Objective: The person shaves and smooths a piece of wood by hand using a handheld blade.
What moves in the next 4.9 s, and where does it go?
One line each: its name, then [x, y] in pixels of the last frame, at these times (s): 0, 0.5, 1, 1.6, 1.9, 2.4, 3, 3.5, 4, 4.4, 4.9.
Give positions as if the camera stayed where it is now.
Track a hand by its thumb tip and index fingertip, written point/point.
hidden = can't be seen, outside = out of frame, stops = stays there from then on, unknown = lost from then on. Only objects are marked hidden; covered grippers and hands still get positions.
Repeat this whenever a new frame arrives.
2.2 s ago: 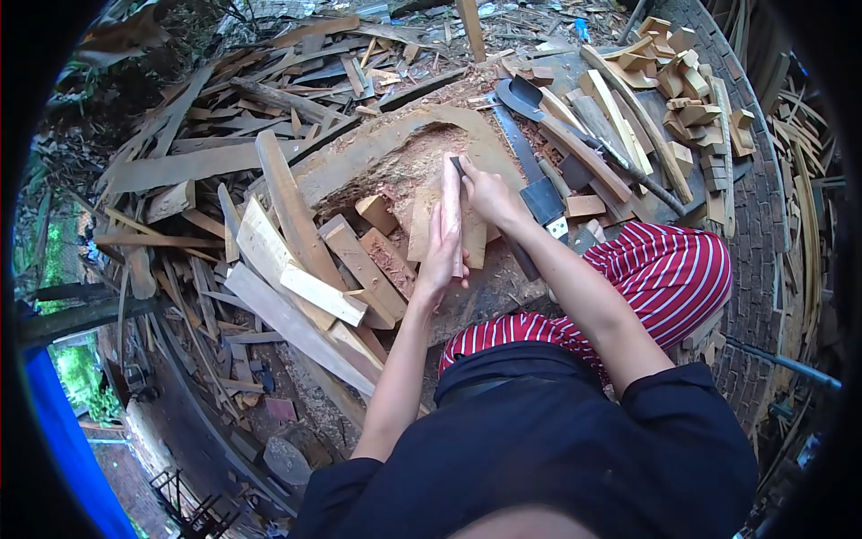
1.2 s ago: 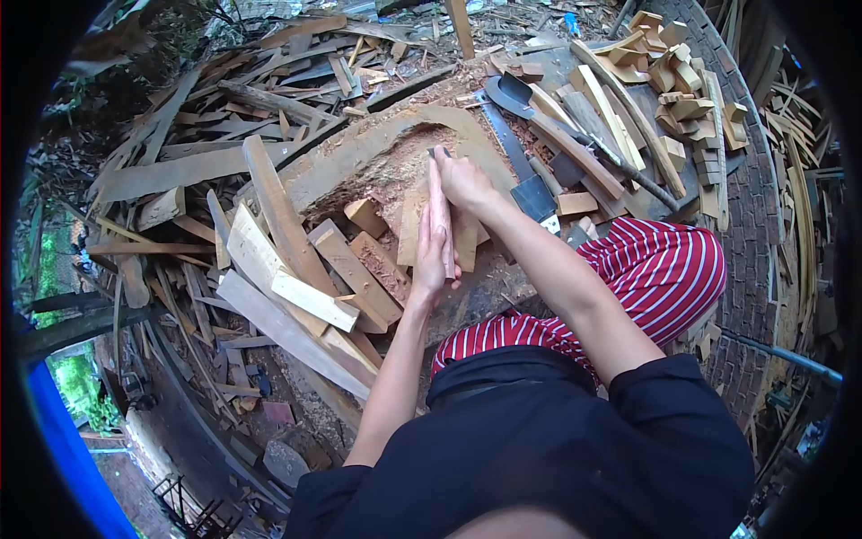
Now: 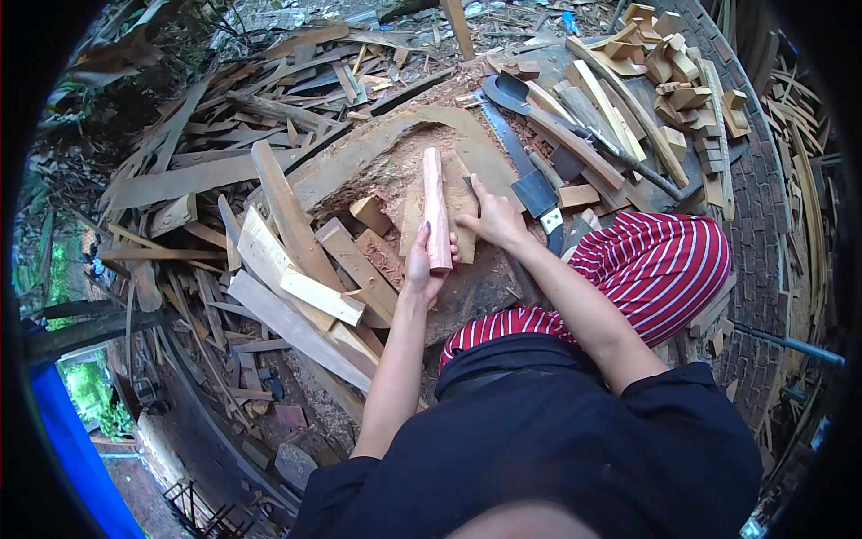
pinkish wooden stick: [436, 209] [425, 210] [433, 185] [435, 191] [435, 192] [433, 186] [436, 190] [440, 181] [442, 186] [442, 182] [429, 194]
carving knife with dark wooden handle: [501, 236] [496, 233] [439, 186] [438, 156] [436, 151] [442, 184] [435, 142] [447, 170] [445, 148] [489, 184] [471, 209]
left hand: [424, 223]/[444, 221] [426, 229]/[416, 216] [435, 202]/[418, 186] [437, 203]/[421, 188] [438, 203]/[422, 189] [435, 201]/[421, 186] [442, 201]/[424, 189] [455, 200]/[428, 182] [452, 204]/[423, 184] [457, 207]/[427, 187] [451, 221]/[410, 190]
right hand: [459, 221]/[476, 175] [458, 223]/[474, 168] [452, 201]/[439, 175] [445, 179]/[439, 151] [438, 168]/[433, 141] [449, 208]/[440, 175] [436, 157]/[430, 130] [450, 190]/[444, 155] [443, 166]/[439, 132] [448, 144]/[447, 135] [428, 172]/[430, 146]

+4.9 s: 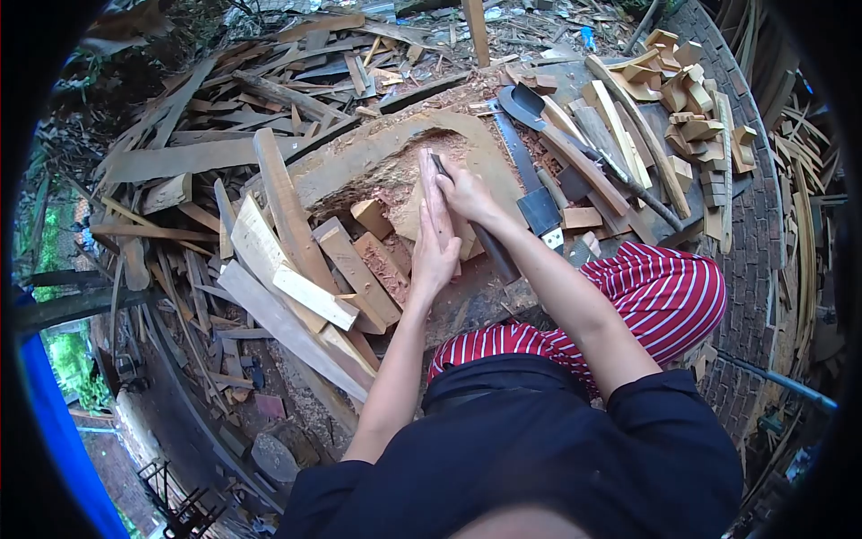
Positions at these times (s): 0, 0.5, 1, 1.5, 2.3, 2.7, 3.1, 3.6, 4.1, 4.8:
pinkish wooden stick: [436, 205] [427, 198] [438, 208] [441, 200] [444, 222] [421, 195] [426, 194] [416, 202] stops
carving knife with dark wooden handle: [477, 224] [437, 187] [443, 183] [449, 201] [514, 208] [517, 258] [496, 279] [432, 242] [429, 238] [474, 264]
left hand: [456, 236]/[417, 199] [447, 224]/[409, 186] [461, 240]/[424, 202] [466, 240]/[421, 205] [442, 250]/[432, 211] [335, 178]/[388, 161] [420, 198]/[438, 198] [404, 216]/[418, 204] [409, 222]/[414, 203] [409, 230]/[423, 208]
right hand: [438, 182]/[442, 154] [433, 197]/[432, 170] [450, 196]/[445, 170] [449, 215]/[444, 187] [470, 161]/[488, 141] [488, 206]/[487, 197] [460, 223]/[455, 207] [448, 256]/[440, 232] [441, 249]/[437, 227] [433, 229]/[429, 205]

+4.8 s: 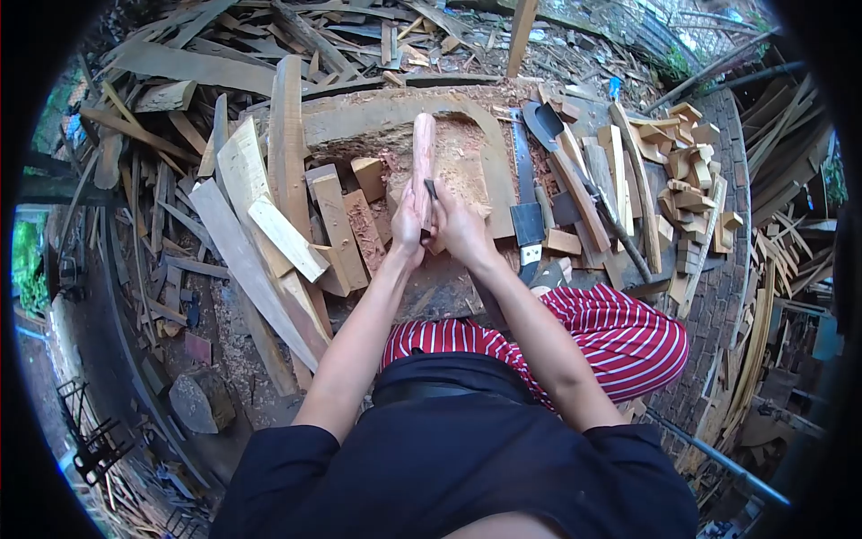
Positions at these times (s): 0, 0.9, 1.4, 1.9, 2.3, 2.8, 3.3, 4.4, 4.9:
pinkish wooden stick: [423, 175] [426, 177] [425, 176] [436, 198] [439, 188] [437, 190] [445, 200] [446, 195] [448, 193]
carving knife with dark wooden handle: [465, 249] [475, 242] [471, 247] [482, 232] [487, 221] [488, 214] [454, 193] [455, 179] [483, 208]
left hand: [411, 197]/[431, 181] [409, 189]/[433, 194] [408, 183]/[434, 198] [438, 213]/[428, 193] [447, 218]/[419, 177] [445, 212]/[421, 181] [439, 202]/[436, 187] [444, 197]/[434, 182] [451, 206]/[445, 194]
right hand: [437, 204]/[439, 179] [440, 188]/[440, 170] [437, 199]/[438, 172] [460, 181]/[461, 159] [465, 166]/[467, 144] [461, 157]/[461, 137] [457, 216]/[456, 179] [453, 191]/[458, 166] [455, 164]/[464, 138]

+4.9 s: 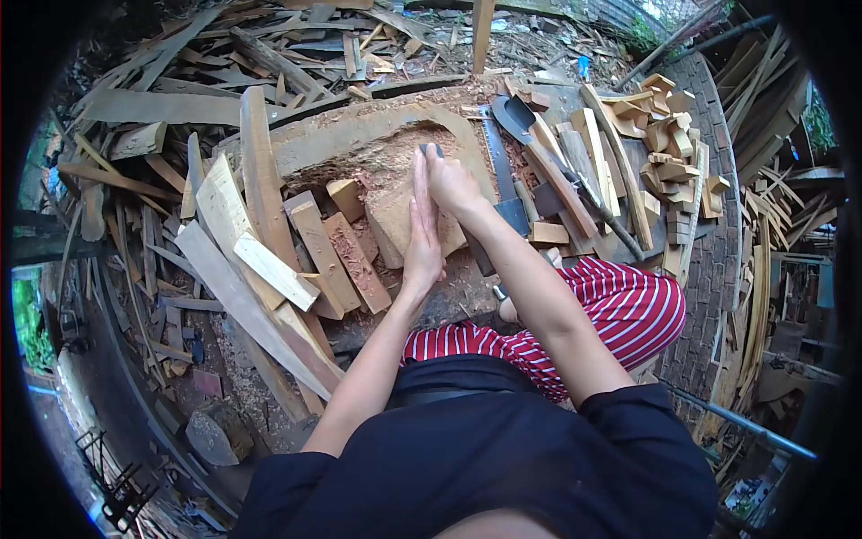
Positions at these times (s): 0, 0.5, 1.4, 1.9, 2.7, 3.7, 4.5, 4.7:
carving knife with dark wooden handle: [462, 216] [468, 235] [460, 214] [459, 212] [465, 228] [432, 170] [425, 144] [471, 219]
left hand: [428, 220]/[421, 207] [428, 216]/[412, 190] [420, 213]/[404, 198] [419, 211]/[405, 198] [419, 211]/[406, 198] [410, 213]/[413, 198] [409, 212]/[421, 214] [410, 219]/[424, 213]
right hand: [428, 175]/[433, 148] [433, 191]/[439, 170] [434, 165]/[432, 151] [430, 169]/[429, 157] [430, 173]/[428, 158] [424, 195]/[424, 155] [424, 151]/[426, 135] [442, 170]/[438, 155]

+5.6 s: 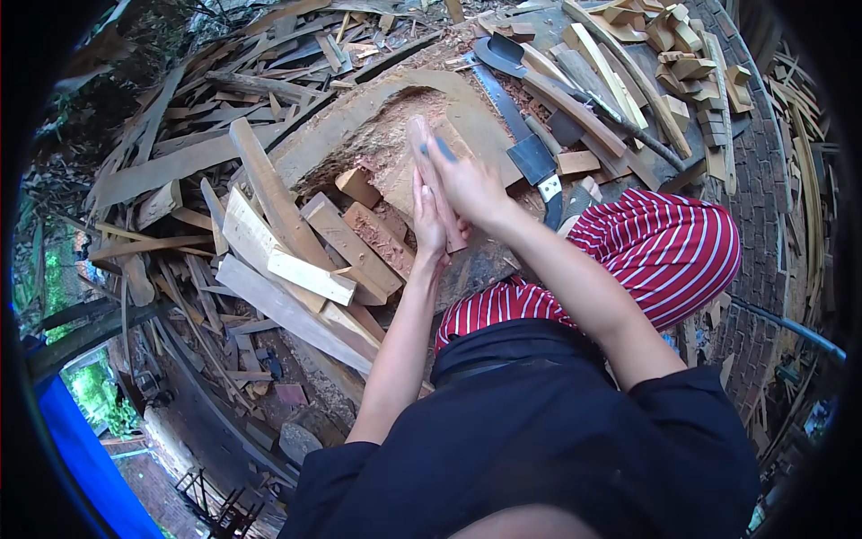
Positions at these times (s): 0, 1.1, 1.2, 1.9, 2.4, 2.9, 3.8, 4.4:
carving knife with dark wooden handle: [440, 151] [436, 135] [442, 153] [445, 165] [440, 165] [445, 171] [442, 166] [430, 130]
right hand: [440, 175]/[432, 136] [434, 157]/[429, 118] [444, 179]/[436, 141] [441, 184]/[433, 142] [441, 186]/[432, 149] [444, 190]/[432, 148] [443, 188]/[433, 143] [429, 150]/[419, 112]

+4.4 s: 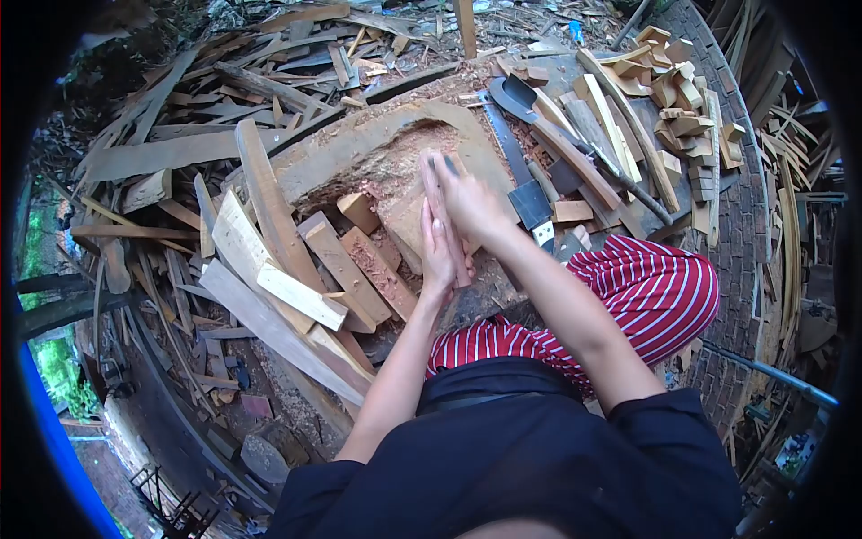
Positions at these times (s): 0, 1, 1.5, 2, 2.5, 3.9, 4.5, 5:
carving knife with dark wooden handle: [446, 167] [448, 164] [449, 184] [454, 211] [454, 173] [493, 215] [457, 210] [452, 190]
right hand: [441, 187]/[438, 147] [444, 180]/[439, 143] [446, 208]/[441, 162] [457, 235]/[446, 197] [453, 205]/[445, 161] [462, 158]/[454, 136] [460, 237]/[452, 195] [458, 211]/[457, 178]

